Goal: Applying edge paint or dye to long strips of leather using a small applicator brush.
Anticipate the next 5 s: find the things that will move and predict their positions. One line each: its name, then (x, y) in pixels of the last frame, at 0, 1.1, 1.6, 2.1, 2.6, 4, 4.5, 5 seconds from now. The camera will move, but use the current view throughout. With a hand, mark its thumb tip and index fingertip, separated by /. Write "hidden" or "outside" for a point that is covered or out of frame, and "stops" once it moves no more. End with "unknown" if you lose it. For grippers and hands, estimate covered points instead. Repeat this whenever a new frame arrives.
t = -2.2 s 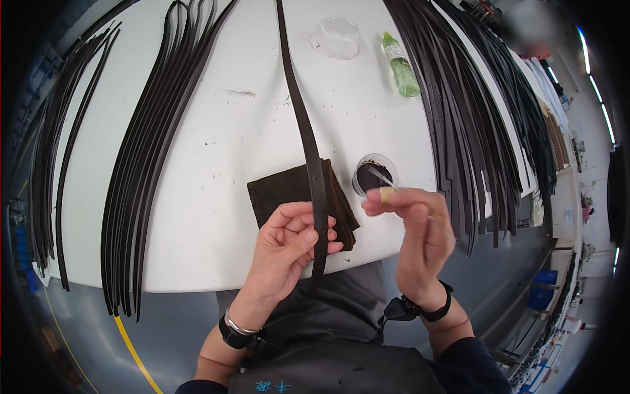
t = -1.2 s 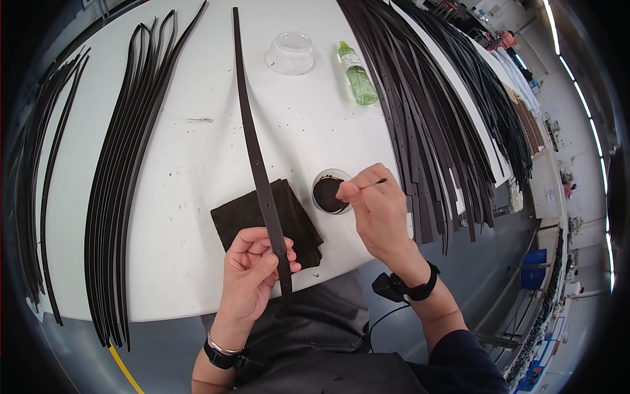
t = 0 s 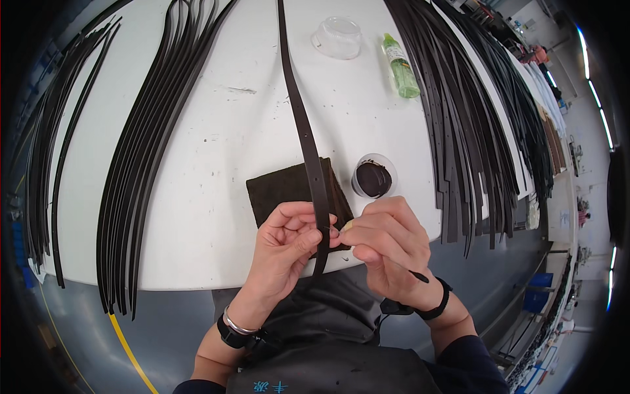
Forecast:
thin metal paint applicator: (379, 255) (381, 216) (383, 151) (405, 177) (398, 177) (394, 178) (413, 194) (399, 241)
right hand: (340, 253)/(350, 237) (362, 203)/(364, 196) (359, 148)/(359, 137) (388, 171)/(392, 183) (383, 172)/(387, 182) (380, 176)/(389, 185) (443, 173)/(408, 196) (373, 233)/(369, 231)

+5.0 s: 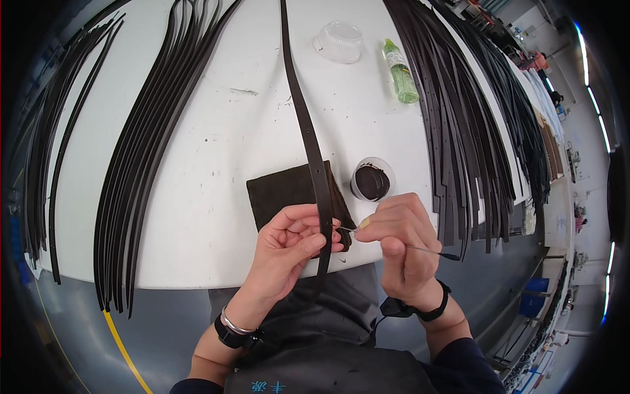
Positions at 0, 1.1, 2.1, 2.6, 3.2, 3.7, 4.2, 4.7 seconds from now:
long dark leather strip with holes: (310, 141) (313, 142) (315, 143) (315, 143) (316, 143) (313, 140) (324, 137) (309, 135)
thin metal paint applicator: (396, 243) (381, 248) (379, 244) (374, 227) (379, 232) (394, 192) (381, 168) (412, 179)
right hand: (370, 235)/(367, 232) (345, 241)/(352, 233) (344, 238)/(353, 231) (346, 230)/(347, 221) (345, 233)/(352, 226) (387, 211)/(381, 201) (348, 167)/(357, 161) (393, 173)/(392, 184)

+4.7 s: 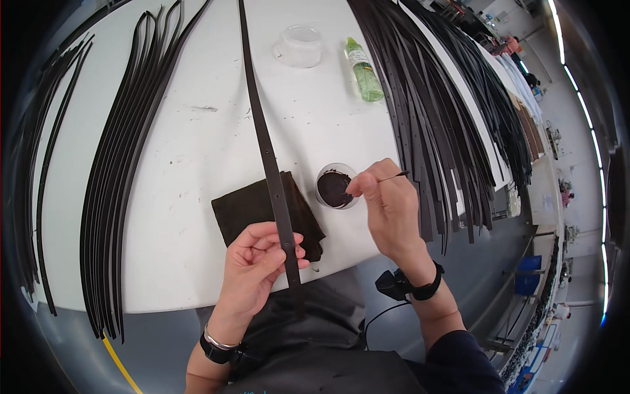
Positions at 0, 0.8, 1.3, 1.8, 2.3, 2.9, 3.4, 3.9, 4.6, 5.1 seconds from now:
long dark leather strip with holes: (266, 148) (265, 146) (267, 152) (269, 155) (270, 155) (271, 156) hidden hidden (267, 154) (279, 152)
thin metal paint applicator: (377, 181) (387, 181) (361, 231) (352, 256) (346, 261) (346, 260) (345, 259) (345, 257) (354, 209) (341, 173)
right hand: (355, 178)/(356, 188) (368, 175)/(367, 189) (372, 214)/(353, 229) (329, 252)/(323, 249) (307, 262)/(317, 251) (310, 260)/(317, 251) (309, 258)/(316, 251) (311, 256)/(318, 249) (350, 227)/(336, 221) (319, 174)/(320, 160)

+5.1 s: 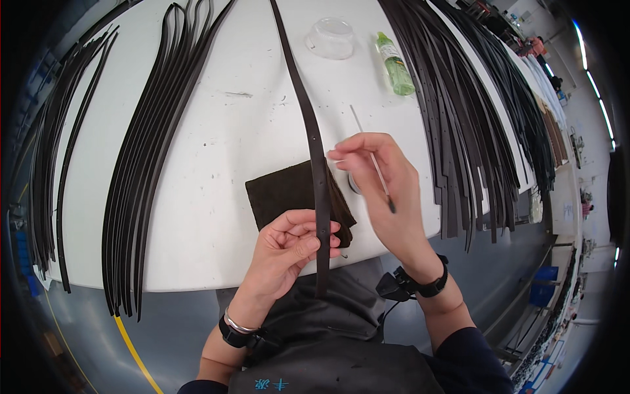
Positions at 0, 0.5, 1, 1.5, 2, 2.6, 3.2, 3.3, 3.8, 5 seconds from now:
thin metal paint applicator: (374, 161) (400, 174) (390, 173) (403, 190) (389, 241) (379, 250) (376, 247) (377, 244) (378, 242) (415, 232)
left hand: (315, 240)/(320, 216) (309, 244)/(313, 217) (311, 242)/(313, 217) (316, 237)/(318, 212) (319, 237)/(322, 211) (319, 238)/(322, 212) (318, 236)/(321, 210) (318, 236)/(321, 210) (317, 235)/(321, 210) (300, 247)/(296, 216)
right hand: (354, 160)/(354, 147) (382, 169)/(383, 181) (372, 172)/(378, 181) (435, 166)/(398, 192) (357, 237)/(360, 236) (343, 244)/(351, 238) (344, 240)/(350, 235) (343, 240)/(350, 235) (344, 236)/(352, 232) (412, 228)/(382, 221)

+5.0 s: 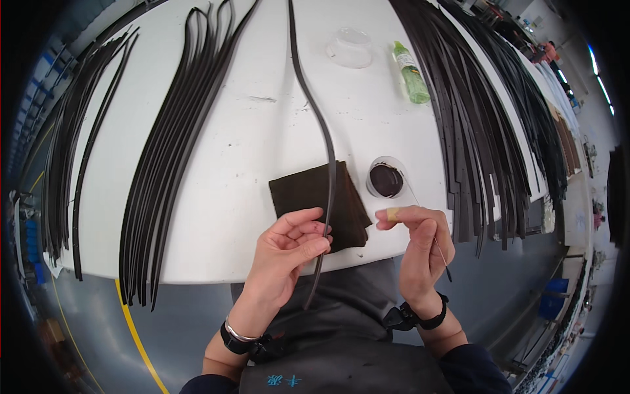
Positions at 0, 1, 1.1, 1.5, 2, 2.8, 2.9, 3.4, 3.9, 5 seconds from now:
long dark leather strip with holes: (328, 141) (315, 168) (318, 167) (317, 167) (312, 170) (295, 151) (295, 155) (272, 162) (231, 166) (99, 121)
thin metal paint applicator: (429, 229) (367, 244) (368, 243) (367, 245) (352, 274) (345, 246) (343, 251) (347, 242) (288, 48) hidden
left hand: (321, 242)/(318, 213) (292, 262)/(296, 235) (289, 265)/(290, 240) (315, 278)/(310, 255) (312, 274)/(304, 243) (292, 284)/(282, 259) (289, 279)/(280, 257) (273, 284)/(266, 277) (225, 322)/(218, 316) (95, 263)/(90, 263)
right hand: (427, 225)/(399, 218) (330, 251)/(343, 245) (331, 251)/(345, 244) (330, 256)/(343, 248) (336, 292)/(330, 272) (308, 258)/(320, 247) (306, 265)/(319, 254) (320, 238)/(314, 226) (279, 41)/(273, 50) (135, 11)/(138, 9)

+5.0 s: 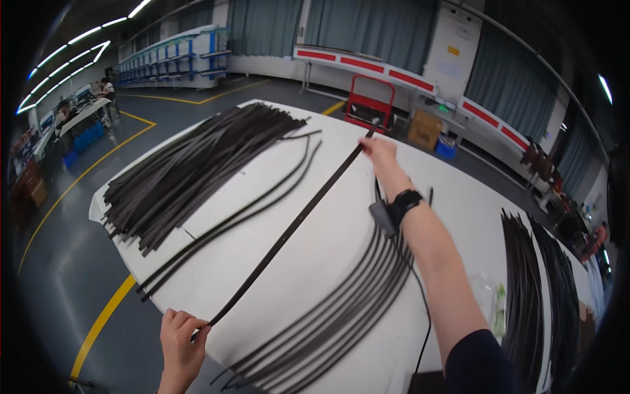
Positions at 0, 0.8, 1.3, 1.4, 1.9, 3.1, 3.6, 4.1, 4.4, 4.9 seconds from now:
long dark leather strip with holes: (294, 226) (254, 244) (249, 247) (249, 247) (253, 246) (235, 237) (250, 205) stops
thin metal paint applicator: hidden (308, 177) (303, 181) (303, 181) (307, 180) hidden (414, 214) outside outside outside
left hand: (206, 331)/(204, 329) (184, 295)/(185, 292) (174, 289)/(175, 285) (173, 289)/(175, 284) (173, 289)/(175, 284) (180, 281)/(180, 276) outside outside outside/(428, 391) outside/(430, 393)
right hand: (358, 140)/(362, 143) (300, 178)/(306, 181) (293, 188)/(299, 186) (293, 188)/(299, 186) (294, 185)/(305, 180) (314, 167)/(315, 164) (437, 187)/(407, 202) outside outside outside

